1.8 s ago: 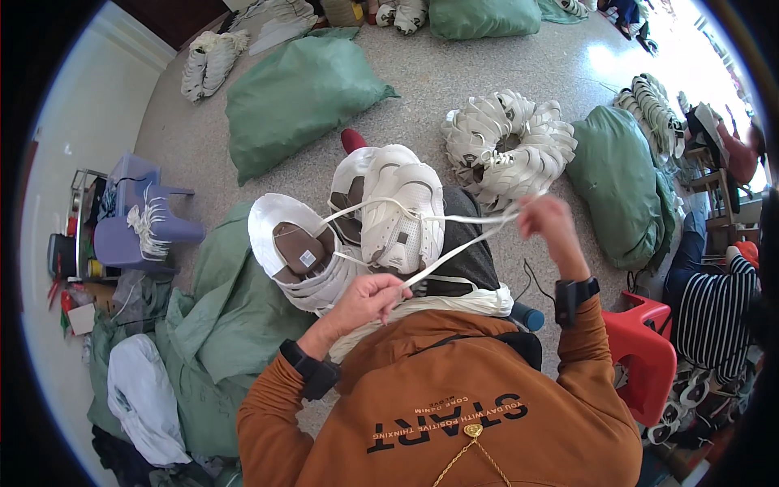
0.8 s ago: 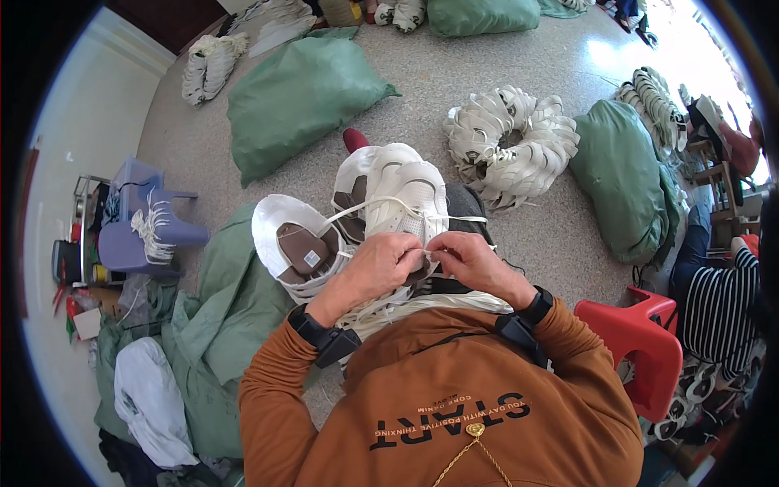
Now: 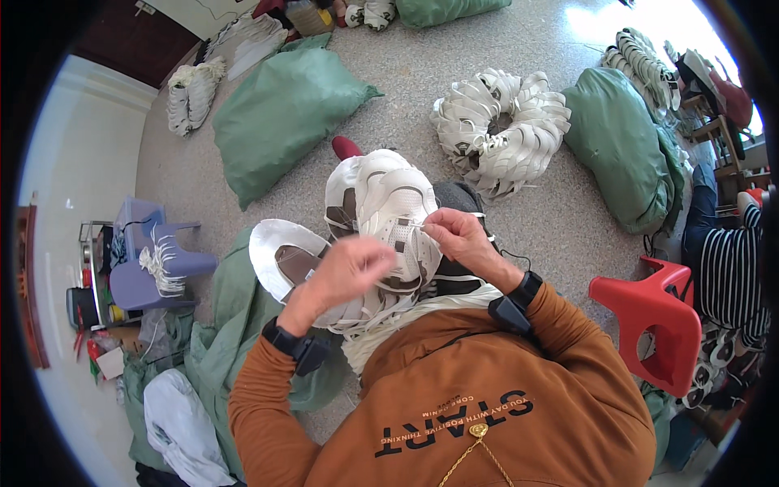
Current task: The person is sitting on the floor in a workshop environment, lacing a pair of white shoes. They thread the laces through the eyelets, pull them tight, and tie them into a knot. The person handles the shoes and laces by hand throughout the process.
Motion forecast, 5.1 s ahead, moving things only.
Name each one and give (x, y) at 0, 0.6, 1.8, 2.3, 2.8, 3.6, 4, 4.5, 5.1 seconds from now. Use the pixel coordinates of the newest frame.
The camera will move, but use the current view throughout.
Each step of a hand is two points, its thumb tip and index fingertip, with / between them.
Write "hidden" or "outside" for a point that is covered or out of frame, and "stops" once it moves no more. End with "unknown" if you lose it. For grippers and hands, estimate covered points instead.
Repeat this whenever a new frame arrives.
white shoelace: (420, 226) (412, 238) (417, 231) (417, 232) (415, 229) (415, 221) (397, 204) (385, 204) (410, 189)
left hand: (390, 265)/(393, 252) (394, 224)/(396, 200) (403, 242)/(407, 227) (406, 236)/(408, 224) (405, 234)/(408, 221) (400, 218)/(415, 215) (386, 211)/(386, 204) (394, 229)/(397, 215) (376, 237)/(382, 230)
right hand: (429, 229)/(426, 233) (417, 239)/(415, 242) (424, 232)/(421, 238) (424, 236)/(425, 240) (420, 234)/(423, 240) (420, 230)/(424, 228) (413, 220)/(413, 215) (359, 186)/(362, 186) (432, 127)/(421, 123)

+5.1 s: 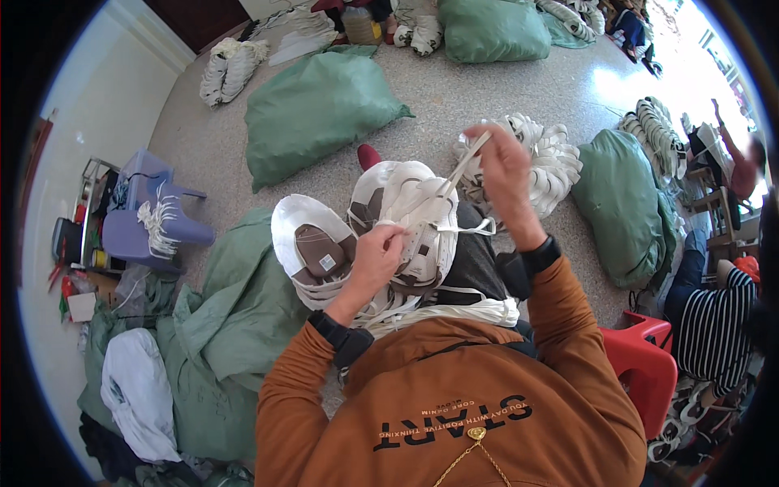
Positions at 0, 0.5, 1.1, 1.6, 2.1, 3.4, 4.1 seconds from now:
white shoelace: (441, 197) (450, 222) (454, 228) (454, 230) (457, 225) (439, 235) (447, 229)
left hand: (397, 236)/(403, 231) (374, 236)/(379, 233) (420, 218)/(421, 216) (419, 218)/(418, 217) (416, 238)/(417, 220) (415, 232)/(409, 229) (436, 236)/(432, 233)
right hand: (475, 147)/(466, 142) (548, 198)/(534, 197) (490, 254)/(486, 248) (462, 262)/(458, 258) (435, 258)/(429, 243) (479, 242)/(484, 271) (472, 224)/(468, 220)

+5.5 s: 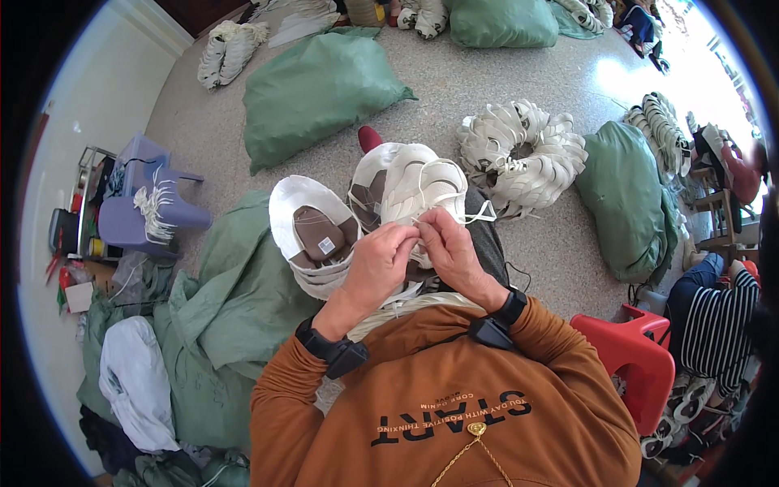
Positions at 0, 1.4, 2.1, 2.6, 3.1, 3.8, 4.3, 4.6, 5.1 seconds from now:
white shoelace: (432, 203) (435, 209) (406, 235) (392, 206) (469, 228) (449, 226) (443, 215) (454, 233) (438, 212)
left hand: (412, 238)/(415, 232) (386, 166)/(390, 162) (447, 236)/(434, 215) (447, 232)/(426, 200) (459, 261)/(460, 258) (452, 256)/(451, 252) (449, 257)/(446, 254) stops
right hand: (421, 230)/(420, 230) (442, 246)/(442, 242) (370, 167)/(360, 168) outside (519, 179)/(512, 172) (411, 190)/(406, 187) (446, 201)/(443, 193) (428, 196)/(415, 191) (453, 214)/(458, 209)

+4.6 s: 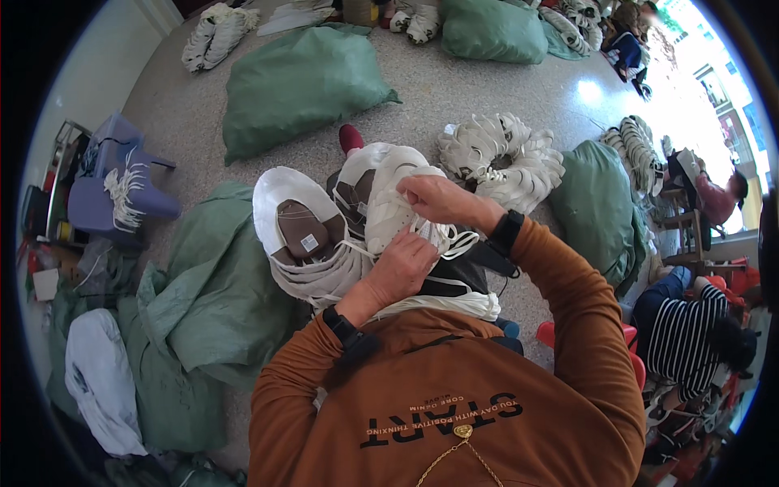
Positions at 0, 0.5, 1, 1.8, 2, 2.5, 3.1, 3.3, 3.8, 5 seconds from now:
white shoelace: (441, 237) (426, 216) (419, 217) (426, 226) (408, 261) (404, 297) (443, 265) (415, 257) (441, 275) (451, 245)
white shoe upper: (405, 219) (411, 218) (412, 215) (413, 217) (411, 217) (409, 216) (424, 227) (424, 227) (421, 225) (417, 228)
left hand: (432, 260)/(430, 257) (432, 261)/(430, 256) (430, 259)/(427, 256) (428, 236)/(428, 250) (387, 281)/(395, 301) (380, 338)/(380, 356) (399, 292)/(414, 325) (403, 279)/(422, 317) (462, 321)/(459, 350) (411, 235)/(410, 225)
right hand: (417, 199)/(404, 193) (440, 219)/(445, 214) (443, 224)/(440, 218) (409, 173)/(420, 165) (403, 173)/(414, 167) (399, 177)/(408, 169) (468, 230)/(467, 227) (451, 243)/(448, 239) (434, 236)/(422, 239) (509, 273)/(507, 293)

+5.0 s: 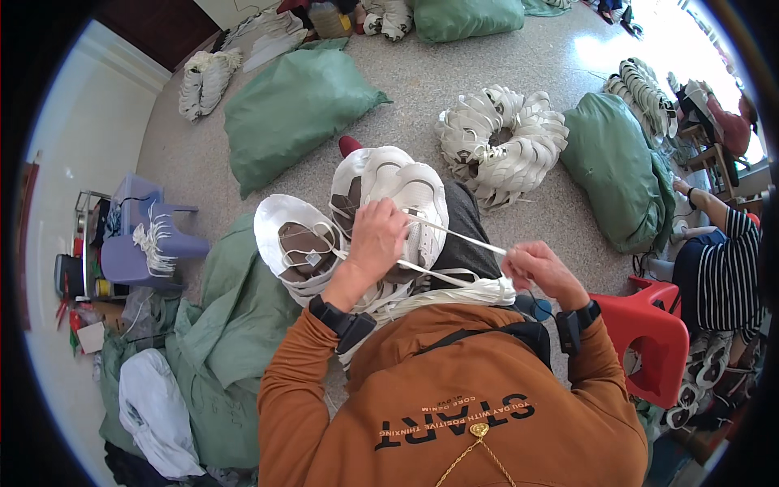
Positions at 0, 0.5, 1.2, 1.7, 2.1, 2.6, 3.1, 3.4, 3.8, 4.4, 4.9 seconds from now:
white shoelace: (444, 234) (413, 216) (406, 250) (406, 272) (401, 230) (395, 236) (427, 270) (429, 262) (417, 248) (394, 217) (428, 217)
left hand: (404, 231)/(401, 222) (394, 216)/(386, 221) (408, 249)/(420, 256) (390, 308)/(387, 331) (362, 310)/(365, 323) (354, 319)/(362, 329) (416, 237)/(426, 235) (422, 231)/(430, 231) (413, 240)/(422, 246) (354, 212)/(347, 219) (302, 219)/(297, 228)
right hand: (512, 252)/(514, 272) (434, 227)/(438, 222) (431, 311)/(432, 304) (434, 240)/(416, 235) (465, 119)/(452, 121) (462, 132)/(447, 134) (449, 338)/(436, 334) (473, 310)/(452, 306) (411, 221)/(421, 218) (445, 233)/(441, 241) (609, 236)/(602, 251)

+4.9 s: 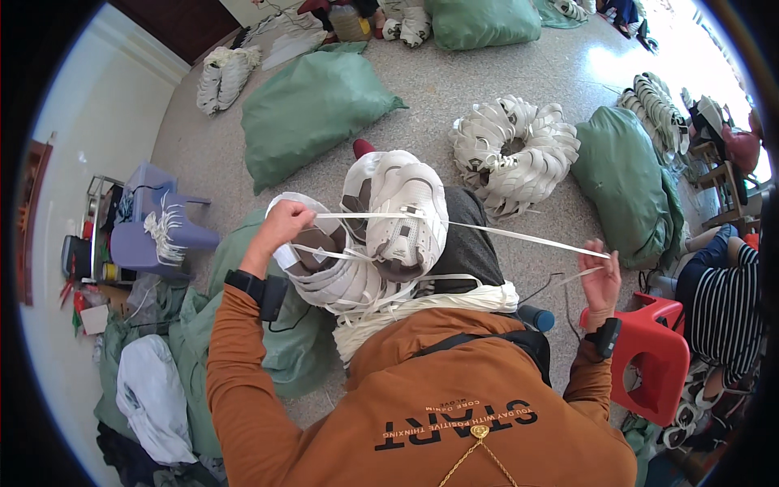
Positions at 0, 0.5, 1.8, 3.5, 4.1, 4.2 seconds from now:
white shoelace: (438, 220) (458, 227) (412, 220) (421, 222) (388, 273) (388, 273)
left hand: (316, 215)/(310, 223) (432, 244)/(424, 235) (438, 248)/(434, 227) (414, 228)/(411, 223) (316, 345)/(317, 342) (316, 351)/(317, 348)
right hand: (617, 250)/(608, 264) (644, 260)/(640, 255) (446, 226)/(450, 226) (436, 243)/(444, 241) (435, 235)/(438, 219) (434, 235)/(437, 218)

